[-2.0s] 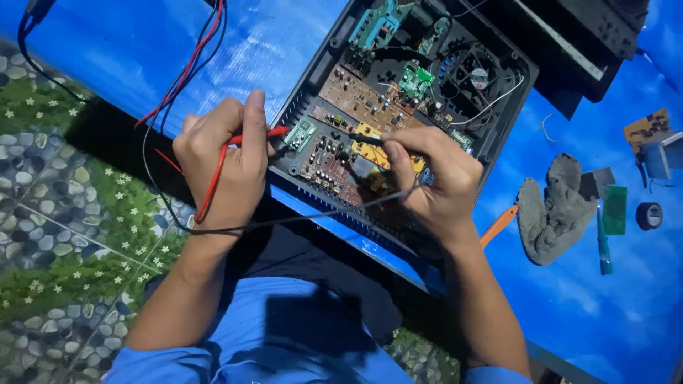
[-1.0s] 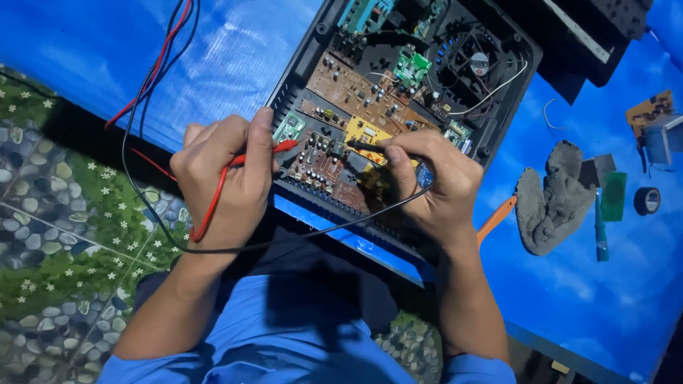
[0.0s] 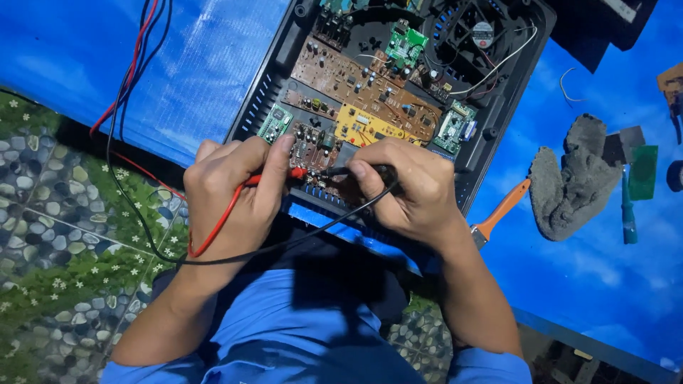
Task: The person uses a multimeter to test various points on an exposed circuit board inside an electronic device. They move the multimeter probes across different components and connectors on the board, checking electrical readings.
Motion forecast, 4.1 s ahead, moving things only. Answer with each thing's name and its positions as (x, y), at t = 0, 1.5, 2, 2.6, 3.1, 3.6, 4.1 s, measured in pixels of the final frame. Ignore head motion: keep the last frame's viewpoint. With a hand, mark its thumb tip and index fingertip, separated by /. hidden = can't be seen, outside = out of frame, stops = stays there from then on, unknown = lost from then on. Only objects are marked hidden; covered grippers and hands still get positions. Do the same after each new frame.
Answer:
red multimeter probe: (277, 177) (295, 187) (298, 189) (299, 188) (294, 188) (298, 190) (298, 194)
left hand: (288, 139)/(267, 186) (314, 153)/(293, 192) (316, 155)/(296, 190) (317, 156)/(300, 185) (311, 153)/(295, 188) (317, 158)/(298, 190) (318, 157)/(302, 190)

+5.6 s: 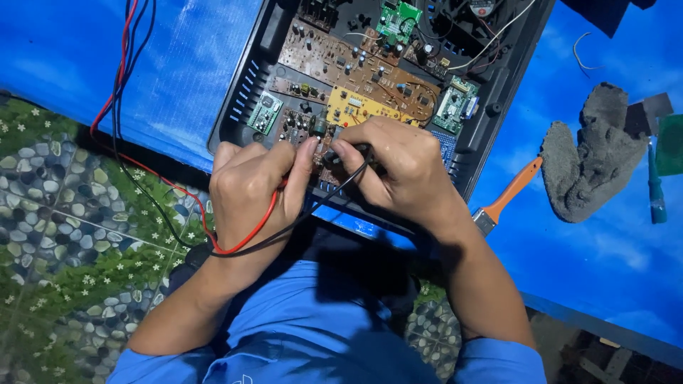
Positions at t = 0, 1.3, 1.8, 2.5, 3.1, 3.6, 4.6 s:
red multimeter probe: (290, 180) (291, 179) (292, 178) (292, 179) (249, 153) (242, 121) (249, 125)
black multimeter probe: (344, 154) (345, 157) (346, 156) (345, 157) (355, 152) (336, 97) (307, 96)
left hand: (309, 144)/(296, 174) (308, 144)/(294, 177) (308, 144)/(294, 177) (305, 143)/(292, 179) (239, 103)/(251, 144) (232, 67)/(240, 125) (245, 74)/(242, 135)
right hand: (339, 147)/(341, 145) (338, 147)/(344, 147) (338, 147)/(345, 147) (340, 148)/(344, 147) (348, 141)/(353, 145) (335, 82)/(338, 83) (302, 80)/(300, 79)

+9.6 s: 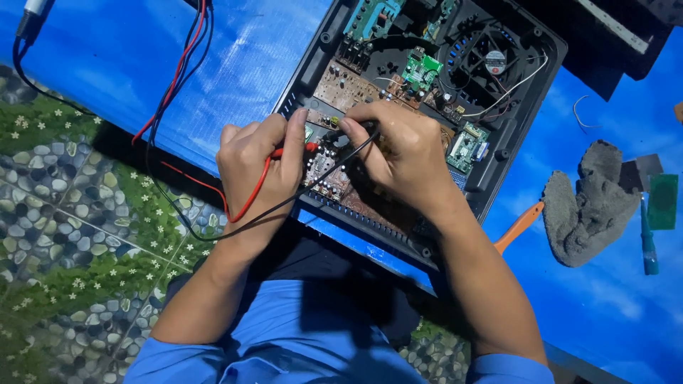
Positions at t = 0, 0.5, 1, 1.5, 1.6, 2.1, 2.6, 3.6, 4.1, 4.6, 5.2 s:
red multimeter probe: (293, 150) (294, 151) (294, 152) (302, 153) (302, 152) (302, 154) (304, 157) (303, 165) (302, 158) (299, 157) (291, 159)
left hand: (303, 109)/(290, 158) (304, 111)/(285, 162) (304, 108)/(286, 160) (312, 110)/(297, 161) (313, 111)/(299, 160) (313, 113)/(297, 162) (317, 116)/(301, 164) (320, 117)/(306, 165) (321, 113)/(302, 163) (320, 114)/(303, 162) (306, 114)/(287, 170)

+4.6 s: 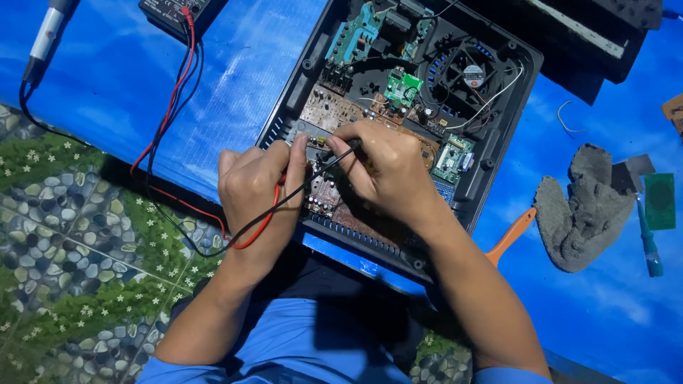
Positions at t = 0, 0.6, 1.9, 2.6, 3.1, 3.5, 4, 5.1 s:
left hand: (304, 135)/(291, 180) (291, 135)/(276, 188) (291, 139)/(279, 185) (286, 138)/(274, 187) (290, 140)/(278, 188) (290, 140)/(276, 186) (289, 140)/(276, 188) (289, 146)/(278, 194)
right hand: (335, 140)/(333, 141) (337, 140)/(334, 141) (326, 151)/(324, 151) stops

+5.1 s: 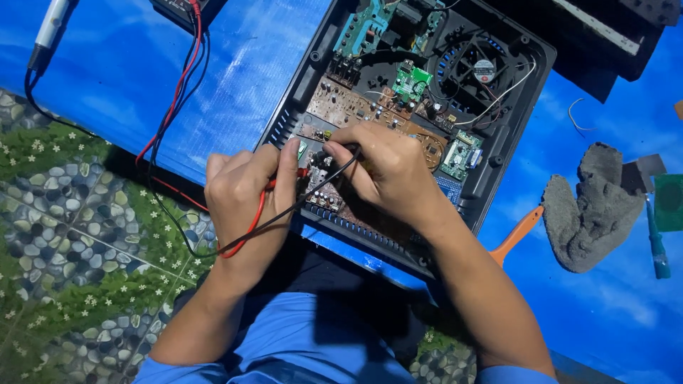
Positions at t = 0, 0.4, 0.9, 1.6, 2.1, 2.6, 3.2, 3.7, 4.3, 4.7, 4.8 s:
right hand: (333, 144)/(331, 144) (332, 145)/(329, 145) (330, 148)/(328, 148) (330, 149)/(326, 148) (330, 152)/(328, 149) (329, 151)/(327, 148) (330, 149)/(326, 148) (326, 150)/(323, 151) stops

